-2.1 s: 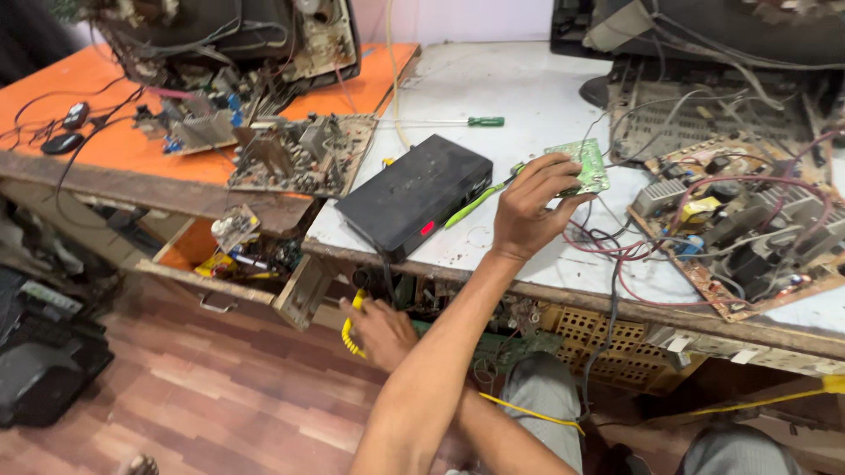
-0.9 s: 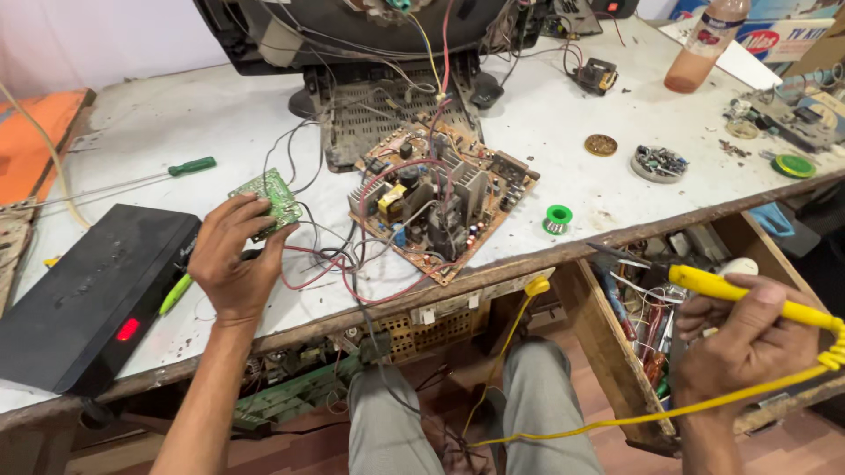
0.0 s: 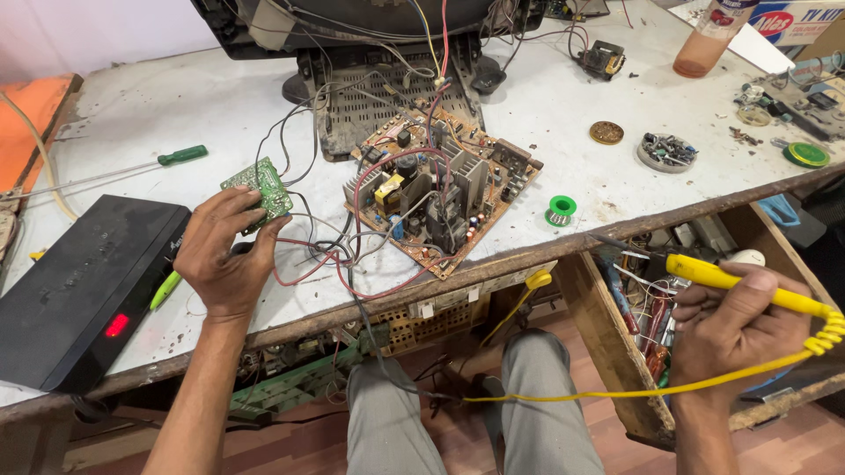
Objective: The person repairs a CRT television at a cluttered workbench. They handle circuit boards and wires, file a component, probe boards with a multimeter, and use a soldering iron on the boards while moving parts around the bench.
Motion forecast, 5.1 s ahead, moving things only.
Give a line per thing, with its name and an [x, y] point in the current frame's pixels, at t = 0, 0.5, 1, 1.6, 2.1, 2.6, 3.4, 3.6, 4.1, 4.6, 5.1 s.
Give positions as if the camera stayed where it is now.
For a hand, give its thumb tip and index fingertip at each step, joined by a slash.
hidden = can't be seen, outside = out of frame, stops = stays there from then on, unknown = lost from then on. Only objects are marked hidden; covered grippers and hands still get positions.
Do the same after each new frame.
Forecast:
yellow soldering iron: [702, 272] [701, 267] [696, 263] [602, 247] [404, 216] [391, 211] [383, 215] stops
right hand: [761, 272]/[729, 279] [758, 269]/[727, 276] [750, 265]/[722, 271] [661, 242]/[617, 242] [459, 198]/[434, 207] [441, 194]/[421, 205] [428, 197]/[414, 205] stops

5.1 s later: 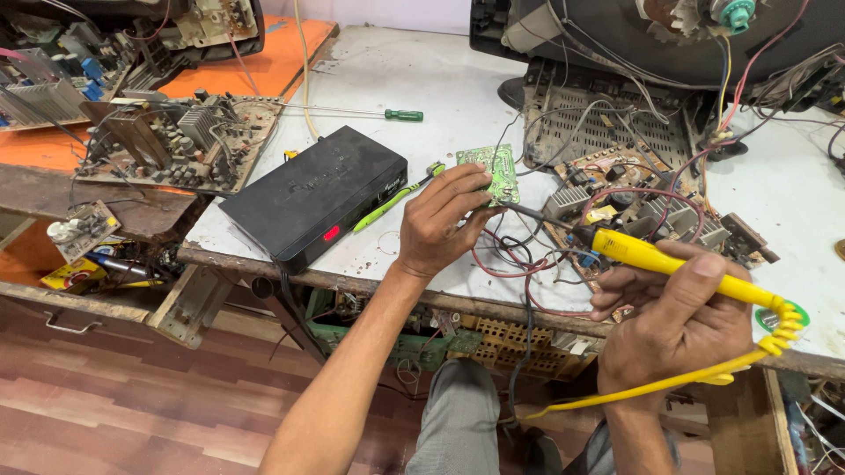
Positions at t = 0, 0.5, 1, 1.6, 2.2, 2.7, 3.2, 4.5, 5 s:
small green circuit board: [491, 174] [491, 175] [491, 174] [489, 172] [490, 164] [491, 163] [523, 189] stops
yellow soldering iron: [630, 249] [630, 253] [645, 258] [660, 267] [685, 283] [728, 322] outside outside outside
left hand: [492, 206]/[489, 197] [493, 207]/[488, 197] [496, 207]/[489, 196] [494, 203]/[485, 192] [515, 206]/[483, 178] [501, 196]/[488, 176] [505, 216]/[518, 205] stops
right hand: [712, 257]/[665, 256] [716, 267]/[667, 258] [734, 281]/[682, 267] [758, 298]/[707, 276] [794, 329]/[733, 304] [843, 380]/[771, 349] outside outside outside

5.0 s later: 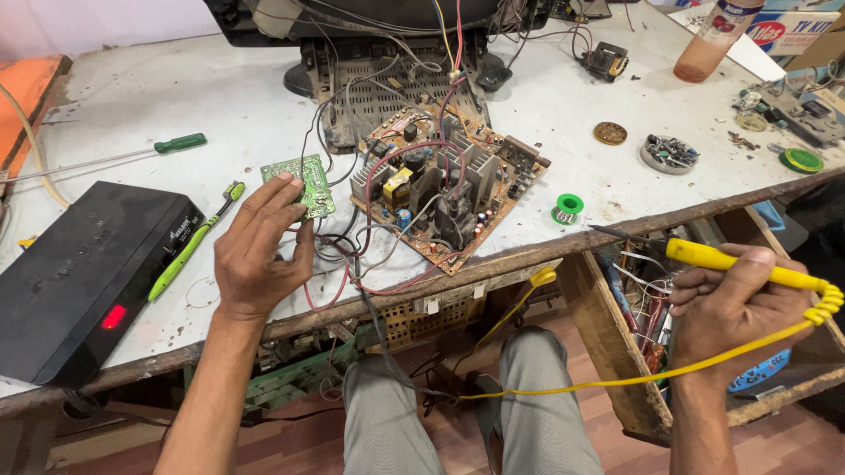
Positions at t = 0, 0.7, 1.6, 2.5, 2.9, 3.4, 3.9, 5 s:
yellow soldering iron: [702, 255] [697, 249] [696, 248] [432, 245] [415, 242] [413, 241] [412, 243] [420, 241]
right hand: [759, 251]/[720, 261] [754, 244]/[714, 255] [759, 244]/[722, 255] [482, 248]/[468, 241] [454, 244]/[443, 240] [452, 247]/[444, 241] [452, 246]/[444, 240] [460, 245]/[451, 238]

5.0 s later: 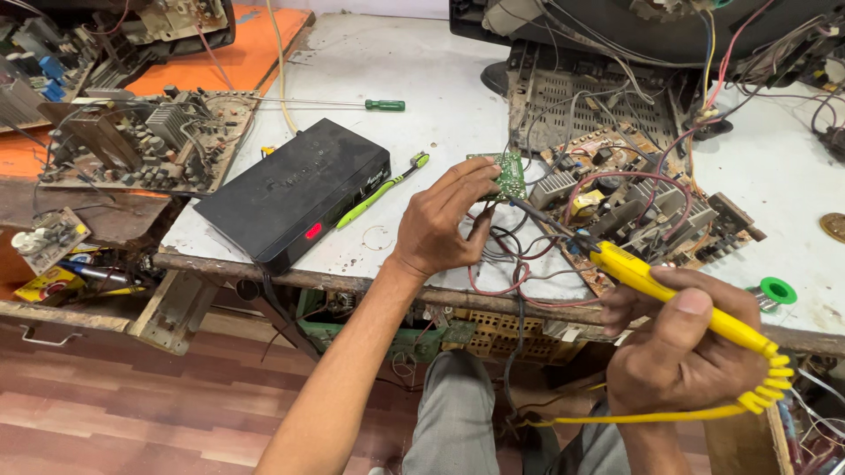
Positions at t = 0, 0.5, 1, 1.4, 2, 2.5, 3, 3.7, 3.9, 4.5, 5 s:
small green circuit board: [500, 175] [500, 176] [500, 176] [500, 177] [499, 177] [502, 175] [503, 182] [478, 209] [471, 190] stops
yellow soldering iron: [631, 270] [621, 269] [620, 271] [618, 272] [626, 276] [654, 292] [678, 325] outside outside outside [659, 338]
green solder wire spool: [772, 294] [772, 294] [772, 294] [772, 294] [772, 294] [772, 294] [772, 294] [772, 294] [772, 294] [783, 298] [579, 391]
left hand: [486, 211]/[496, 188] [486, 211]/[495, 188] [488, 210]/[496, 188] [486, 211]/[495, 189] [486, 211]/[495, 188] [487, 209]/[494, 192] [493, 213]/[494, 204] [460, 257]/[470, 233] [435, 255]/[435, 216] [445, 377]/[452, 342] [575, 425]/[569, 337]
right hand: [693, 291]/[664, 280] [676, 291]/[657, 278] [663, 294]/[658, 278] [664, 297]/[658, 282] [675, 303]/[669, 293] [714, 337]/[704, 319] [753, 380]/[736, 357] [838, 410]/[817, 399] [818, 382]/[835, 379] [756, 299]/[830, 289] [584, 406]/[654, 389]

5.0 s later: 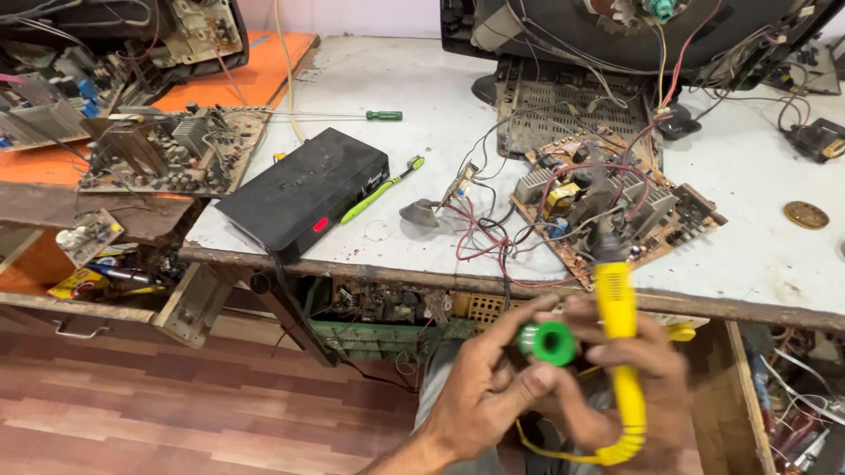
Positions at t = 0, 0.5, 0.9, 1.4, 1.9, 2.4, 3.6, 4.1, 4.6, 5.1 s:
small green circuit board: [459, 182] [459, 182] [459, 182] [459, 182] [459, 182] [459, 182] [512, 181] [522, 184] [507, 201] [516, 205]
yellow soldering iron: [615, 298] [517, 319] [490, 316] [526, 297] [531, 299] [586, 318] [643, 151] [615, 186] [588, 202] [703, 241]
green solder wire spool: [547, 343] [445, 334] [428, 336] [415, 334] [410, 356] [391, 218] [459, 159] [469, 188] [451, 217] [452, 214]
left hand: [544, 372]/[542, 304] [441, 349]/[452, 312] [439, 350]/[434, 320] [425, 349]/[410, 318] [446, 356]/[442, 358] [398, 188]/[413, 194] [500, 158]/[489, 165] [514, 194]/[502, 196] [488, 233]/[473, 236] [491, 224]/[474, 233]
right hand: [556, 362]/[611, 340] [475, 359]/[504, 356] [449, 362]/[481, 354] [474, 338]/[503, 337] [484, 330]/[516, 336] [512, 336]/[561, 354] [537, 221]/[612, 194] [520, 224]/[578, 214] [524, 241]/[562, 229] [765, 289]/[730, 255]

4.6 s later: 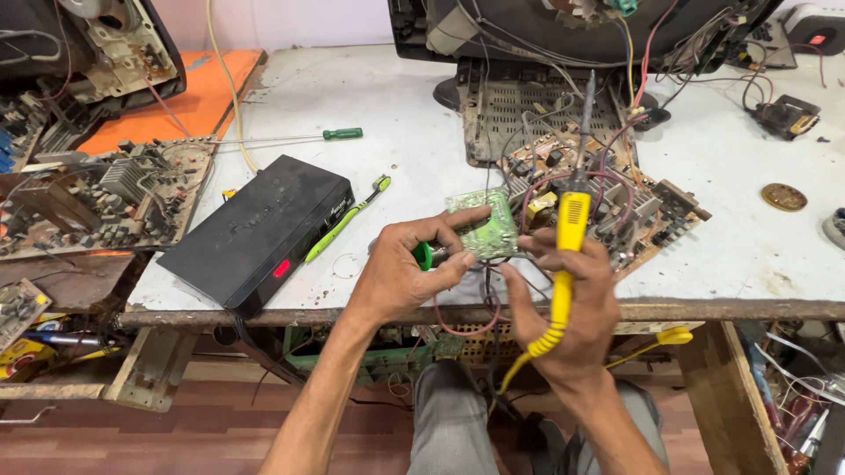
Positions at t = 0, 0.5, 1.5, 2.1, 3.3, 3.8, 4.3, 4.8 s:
small green circuit board: [485, 226] [493, 228] [502, 230] stops
yellow soldering iron: [573, 222] [701, 254] [714, 268] [709, 267] [710, 266] [709, 269] stops
right hand: [508, 269]/[549, 256] [778, 309]/[731, 266] [833, 247]/[730, 266] [822, 248]/[725, 267] [823, 249]/[728, 268] [825, 251]/[727, 268] [819, 259]/[725, 274] [815, 266]/[728, 276]

